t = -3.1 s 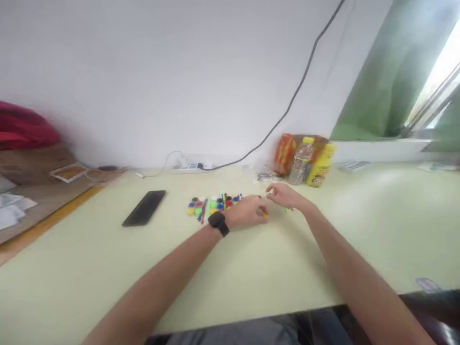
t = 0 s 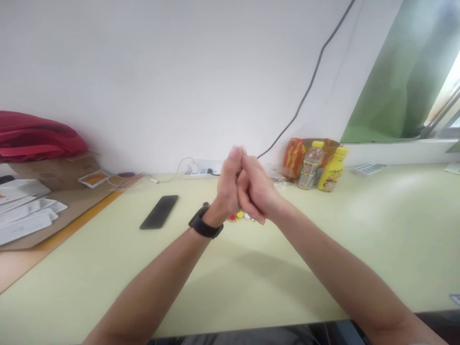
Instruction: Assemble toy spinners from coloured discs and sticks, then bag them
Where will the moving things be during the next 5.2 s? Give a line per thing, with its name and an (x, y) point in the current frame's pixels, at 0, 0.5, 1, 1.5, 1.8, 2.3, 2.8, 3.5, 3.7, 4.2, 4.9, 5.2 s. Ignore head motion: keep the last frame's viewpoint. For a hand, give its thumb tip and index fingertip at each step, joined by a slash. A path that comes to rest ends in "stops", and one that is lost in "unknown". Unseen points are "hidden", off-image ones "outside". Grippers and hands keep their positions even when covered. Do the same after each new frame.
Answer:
blue plastic disc: hidden (260, 214) (260, 214) (260, 214) (260, 214) (260, 214) (260, 214) (259, 221) (246, 226) (239, 222) stops
blue plastic stick: hidden (278, 213) (278, 213) (278, 213) (278, 213) (278, 213) (278, 213) (278, 202) (271, 196) (242, 215) (240, 222) (236, 224)
right hand: (237, 156)/(253, 212) (224, 168)/(242, 183) (217, 175)/(238, 180) (221, 171)/(237, 177) (280, 170)/(275, 173) (309, 186)/(293, 186) (276, 208)/(279, 214) (277, 201)/(279, 205) (270, 197)/(270, 199) (250, 213)/(244, 218) (246, 222)/(243, 220) (247, 223)/(243, 220)

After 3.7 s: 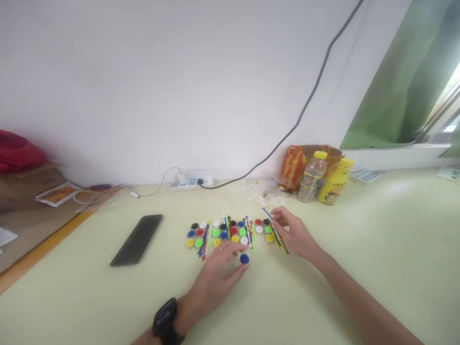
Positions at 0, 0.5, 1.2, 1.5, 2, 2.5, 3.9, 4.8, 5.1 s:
blue plastic disc: (244, 259) (236, 254) (239, 254) (236, 257) (237, 256) (236, 252) (234, 250) (236, 252) (235, 257)
blue plastic stick: (272, 218) (240, 250) (238, 257) (233, 259) (235, 260) (236, 255) (235, 254) (239, 257) (237, 258)
left hand: (245, 263)/(249, 254) (246, 262)/(244, 252) (243, 259)/(249, 252) (242, 260)/(242, 255) (237, 255)/(236, 254) (237, 253)/(235, 249) (234, 246)/(233, 248) (234, 247)/(236, 246) (242, 258)/(241, 256)
right hand: (272, 221)/(271, 221) (249, 249)/(242, 252) (245, 257)/(241, 252) (247, 258)/(241, 254) (248, 250)/(244, 246) (256, 242)/(274, 272) (278, 230)/(276, 234) stops

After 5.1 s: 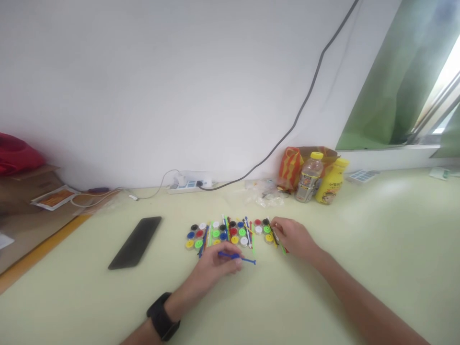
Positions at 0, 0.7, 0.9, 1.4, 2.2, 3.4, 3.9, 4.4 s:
blue plastic disc: (235, 256) (242, 272) (242, 272) (270, 253) (304, 230) stops
blue plastic stick: (237, 257) (242, 271) (243, 271) (301, 223) (306, 229) stops
white plastic disc: (258, 229) (258, 229) (258, 229) (258, 229) (258, 229) (258, 229) (258, 229) (240, 259)
white plastic stick: hidden hidden hidden hidden hidden (265, 228) (264, 225) (244, 256)
left hand: (242, 257)/(241, 256) (254, 283)/(243, 270) (254, 281)/(247, 263) (249, 275)/(250, 280) (248, 278)/(250, 284) (248, 279)/(250, 285) (248, 272)/(249, 274) (245, 258)/(247, 248)
right hand: (279, 229)/(275, 234) (247, 278)/(249, 279) (249, 275)/(247, 278) (303, 220)/(305, 224) (276, 229)/(275, 232) (264, 233)/(259, 230) (265, 230)/(262, 232) (246, 264)/(240, 266)

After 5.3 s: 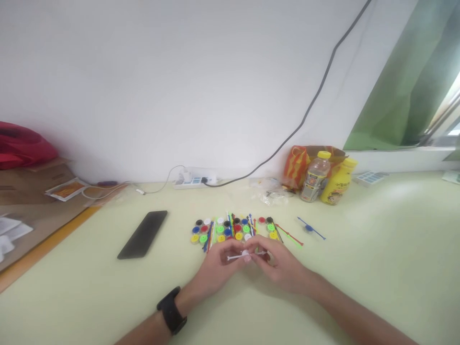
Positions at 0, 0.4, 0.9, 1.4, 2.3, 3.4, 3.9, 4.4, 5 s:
white plastic stick: (244, 256) (243, 253) (243, 256) (242, 254) (247, 256) (248, 256) (248, 259) (248, 260) (251, 248)
left hand: (252, 257)/(253, 255) (250, 255)/(251, 253) (251, 257)/(250, 254) (250, 254)/(251, 253) (247, 250)/(246, 246) (248, 250)/(245, 247) (247, 250)/(245, 247) (248, 252)/(246, 249) (250, 253)/(248, 250)
right hand: (253, 256)/(243, 254) (251, 256)/(250, 261) (251, 260)/(253, 268) (251, 256)/(252, 262) (255, 244)/(248, 233) (254, 251)/(265, 261) (255, 250)/(266, 262) (254, 253)/(264, 265) (251, 260)/(252, 261)

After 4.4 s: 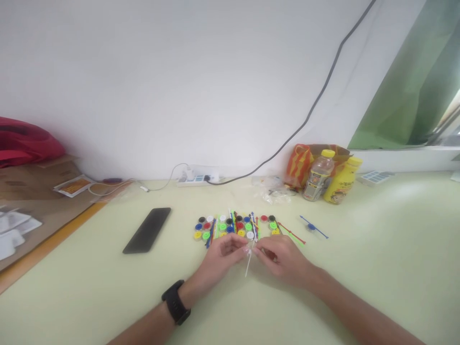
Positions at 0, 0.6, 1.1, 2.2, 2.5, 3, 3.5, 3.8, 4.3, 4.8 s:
white plastic disc: (249, 248) (249, 251) (254, 255) stops
white plastic stick: (249, 258) (253, 246) (254, 249) stops
left hand: (250, 249)/(248, 246) (252, 251)/(250, 248) (255, 254)/(254, 250) (255, 255)/(255, 254) (255, 256)/(255, 255) (256, 258)/(257, 258) stops
right hand: (256, 251)/(265, 263) (253, 257)/(253, 259) (258, 257)/(263, 263) (263, 261)/(268, 262) stops

